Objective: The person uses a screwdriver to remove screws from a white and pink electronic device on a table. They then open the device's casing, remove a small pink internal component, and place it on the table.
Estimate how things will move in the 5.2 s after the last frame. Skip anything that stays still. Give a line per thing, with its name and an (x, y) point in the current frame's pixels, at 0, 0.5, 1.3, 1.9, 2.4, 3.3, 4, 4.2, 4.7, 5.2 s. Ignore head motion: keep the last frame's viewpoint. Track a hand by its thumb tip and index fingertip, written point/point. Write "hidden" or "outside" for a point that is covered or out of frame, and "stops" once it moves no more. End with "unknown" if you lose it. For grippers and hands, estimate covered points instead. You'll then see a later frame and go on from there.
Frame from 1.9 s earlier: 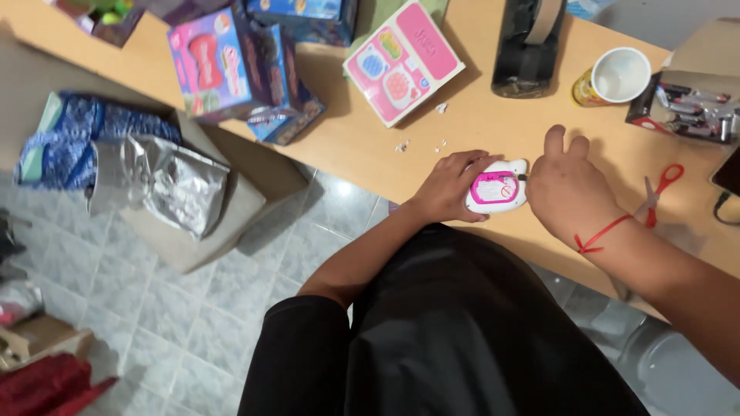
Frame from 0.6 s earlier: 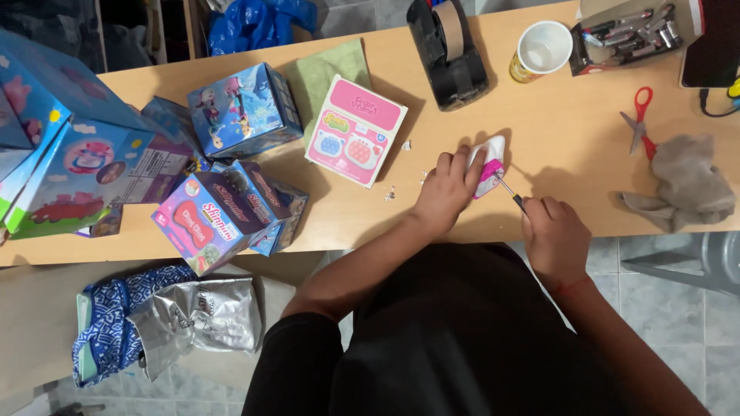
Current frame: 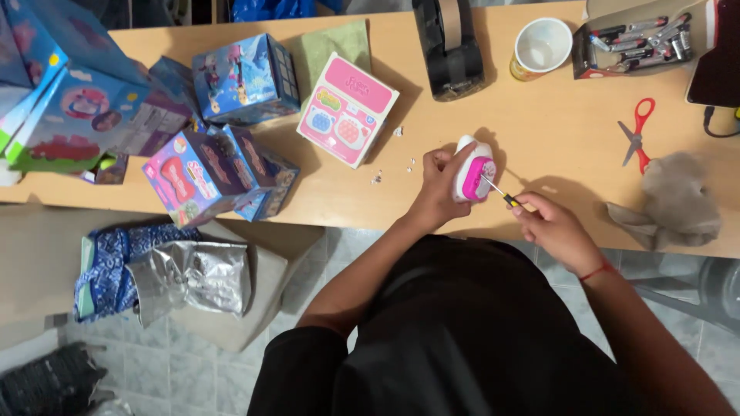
white and pink electronic toy: (474, 172) (500, 173) (503, 168) (510, 170) (508, 170) (511, 170) stops
yellow and black screwdriver: (511, 200) (545, 204) (548, 187) (554, 190) (546, 190) (546, 192) (548, 192) (552, 200) (544, 203) (553, 211)
left hand: (473, 205)/(471, 143) (511, 201)/(488, 141) (504, 204)/(490, 137) (500, 202)/(504, 137) (502, 204)/(499, 140) (501, 204)/(505, 140) (503, 199)/(503, 138) (502, 199)/(508, 142) (495, 200)/(511, 141) (497, 198)/(515, 144)
right hand: (517, 210)/(510, 207) (549, 201)/(539, 218) (547, 199)/(552, 185) (557, 195)/(557, 192) (552, 188)/(549, 208) (552, 201)/(551, 199) (547, 206)/(548, 200) (558, 197)/(549, 209) (538, 213)/(545, 198) (547, 204)/(533, 211)

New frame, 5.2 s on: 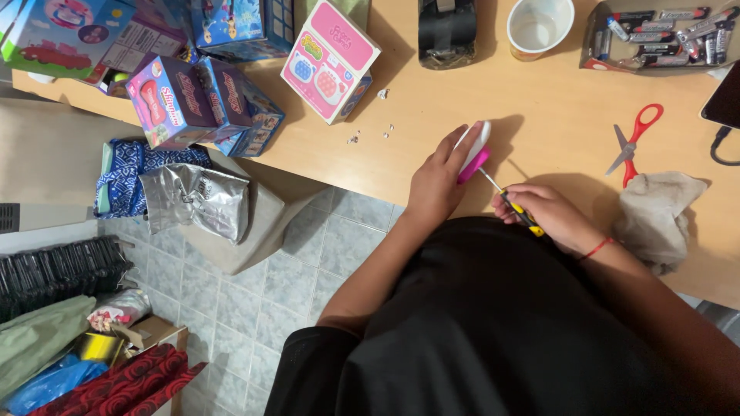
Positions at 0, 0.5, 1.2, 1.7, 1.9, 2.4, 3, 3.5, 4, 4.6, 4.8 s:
white and pink electronic toy: (474, 154) (457, 144) (458, 143) (460, 144) (461, 143) (465, 145) (480, 147) (486, 151) stops
yellow and black screwdriver: (512, 205) (507, 192) (507, 189) (508, 186) (511, 185) (503, 183) (509, 175) (516, 180) (531, 181) hidden hidden
left hand: (454, 179)/(476, 125) (447, 176)/(450, 107) (450, 176)/(450, 107) (450, 177)/(457, 109) (448, 177)/(458, 109) (453, 180)/(463, 110) (462, 179)/(481, 115) (466, 183)/(489, 121) (467, 186)/(493, 128) (472, 180)/(490, 121) (471, 179)/(489, 121)
right hand: (506, 195)/(494, 200) (513, 193)/(502, 184) (509, 185)/(499, 176) (505, 188)/(501, 173) (508, 186)/(507, 173) (501, 193)/(511, 185) (514, 189)/(502, 195) (506, 188)/(508, 186) (519, 187)/(519, 176) (503, 157)/(496, 174) (498, 161)/(494, 165)

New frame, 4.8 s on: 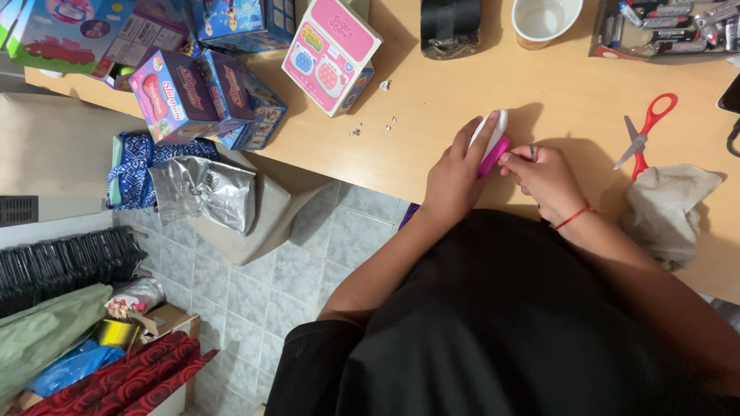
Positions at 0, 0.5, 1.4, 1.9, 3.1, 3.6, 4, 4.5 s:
white and pink electronic toy: (491, 143) (486, 145) (476, 145) (469, 155) (453, 215) (471, 171) (463, 153) (461, 144)
left hand: (474, 175)/(492, 115) (479, 184)/(475, 111) (467, 189)/(470, 118) (471, 193)/(469, 120) (447, 187)/(474, 187) (472, 189)/(476, 142) (478, 185)/(468, 136) (472, 164)/(471, 137)
right hand: (502, 156)/(498, 161) (496, 160)/(499, 156) (495, 151)/(489, 167) (490, 159)/(489, 162) (479, 199)/(472, 194) (520, 176)/(520, 134) (505, 151)/(493, 175) (487, 159)/(482, 168)

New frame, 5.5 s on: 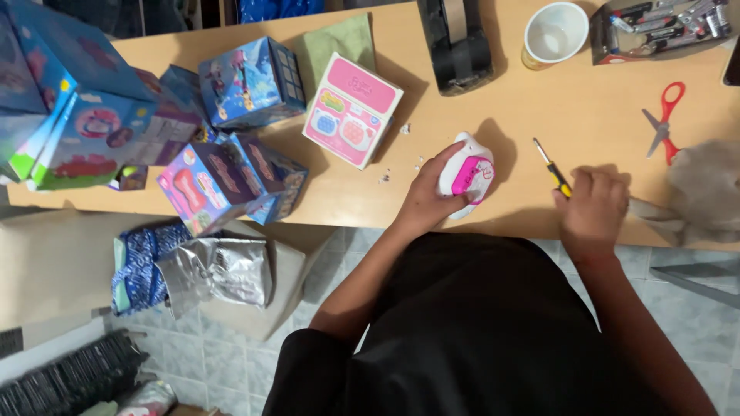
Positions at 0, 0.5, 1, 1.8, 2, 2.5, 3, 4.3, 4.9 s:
white and pink electronic toy: (467, 176) (433, 155) (425, 149) (423, 153) (424, 156) (423, 155) (409, 148) (416, 148) (415, 157)
yellow and black screwdriver: (557, 176) (445, 223) (381, 206) (407, 206) (408, 206) (398, 203) (398, 210) (400, 214) (403, 229)
left hand: (471, 197)/(461, 144) (438, 189)/(425, 129) (431, 184)/(416, 126) (429, 191)/(415, 132) (430, 192)/(417, 133) (429, 190)/(416, 134) (415, 183)/(407, 140) (412, 184)/(420, 151) (412, 193)/(419, 160)
right hand: (556, 195)/(575, 174) (531, 219)/(536, 212) (513, 203)/(507, 196) (546, 207)/(532, 213) (547, 207)/(532, 213) (540, 203)/(523, 203) (512, 225)/(500, 226) (496, 214)/(488, 220) (500, 218)/(491, 243)

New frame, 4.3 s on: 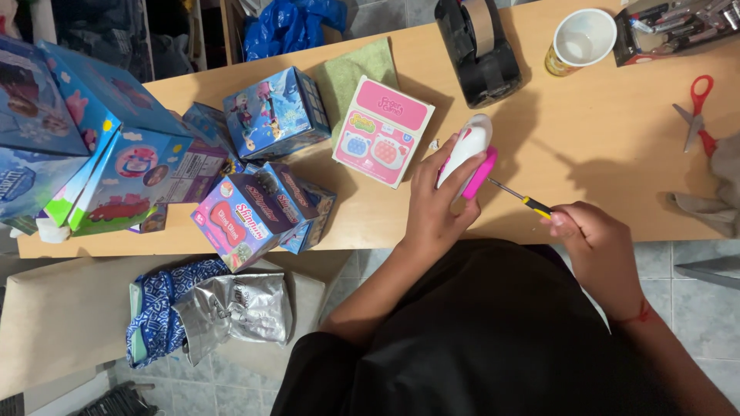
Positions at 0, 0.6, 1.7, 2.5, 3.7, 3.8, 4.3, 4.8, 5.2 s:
white and pink electronic toy: (471, 156) (470, 165) (467, 173) (473, 174) (501, 173) (510, 170) (553, 155) (551, 150) (548, 169)
yellow and black screwdriver: (541, 209) (538, 219) (542, 222) (551, 225) (590, 218) (598, 214) (648, 189) (663, 164) (674, 143)
left hand: (465, 193)/(480, 157) (465, 202)/(479, 167) (462, 209)/(475, 174) (468, 212)/(482, 176) (496, 212)/(514, 173) (506, 211)/(524, 171) (538, 194)/(580, 158) (553, 185)/(566, 140) (550, 190)/(525, 149)
right hand: (558, 216)/(546, 224) (562, 219)/(552, 247) (546, 223)/(558, 225) (553, 228)/(564, 220) (599, 215)/(587, 213) (601, 213)/(595, 218) (619, 193)/(636, 186) (638, 171)/(647, 162) (652, 156)/(657, 147)

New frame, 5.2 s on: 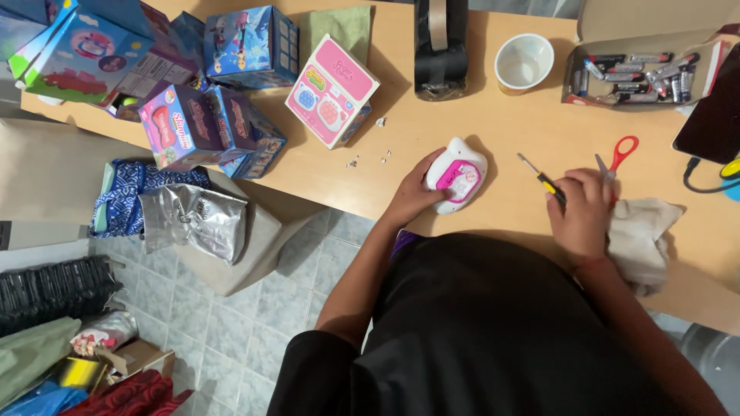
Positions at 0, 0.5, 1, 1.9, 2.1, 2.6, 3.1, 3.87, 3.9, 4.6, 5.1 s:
white and pink electronic toy: (457, 176) (461, 169) (461, 168) (464, 166) (464, 165) (469, 165) (469, 169) (456, 171) (456, 171) (455, 171) (460, 166)
yellow and black screwdriver: (548, 184) (524, 193) (524, 193) (524, 193) (524, 193) (524, 193) hidden hidden hidden hidden hidden
left hand: (449, 194)/(446, 151) (442, 179)/(451, 145) (459, 184)/(453, 156) (460, 185)/(445, 152) (460, 189)/(444, 159) (461, 191)/(447, 159) (461, 194)/(449, 155) (462, 193)/(451, 148) (461, 193)/(450, 148) (461, 195)/(450, 149) (456, 192)/(447, 150)
right hand: (550, 195)/(556, 187) (567, 195)/(566, 183) (600, 173)/(593, 178) (563, 192)/(550, 187) (547, 191)/(539, 190) (520, 194)/(513, 194) (478, 193)/(491, 166) (469, 187)/(459, 160) (470, 187)/(460, 160) (465, 189)/(464, 160) (457, 190)/(457, 176)

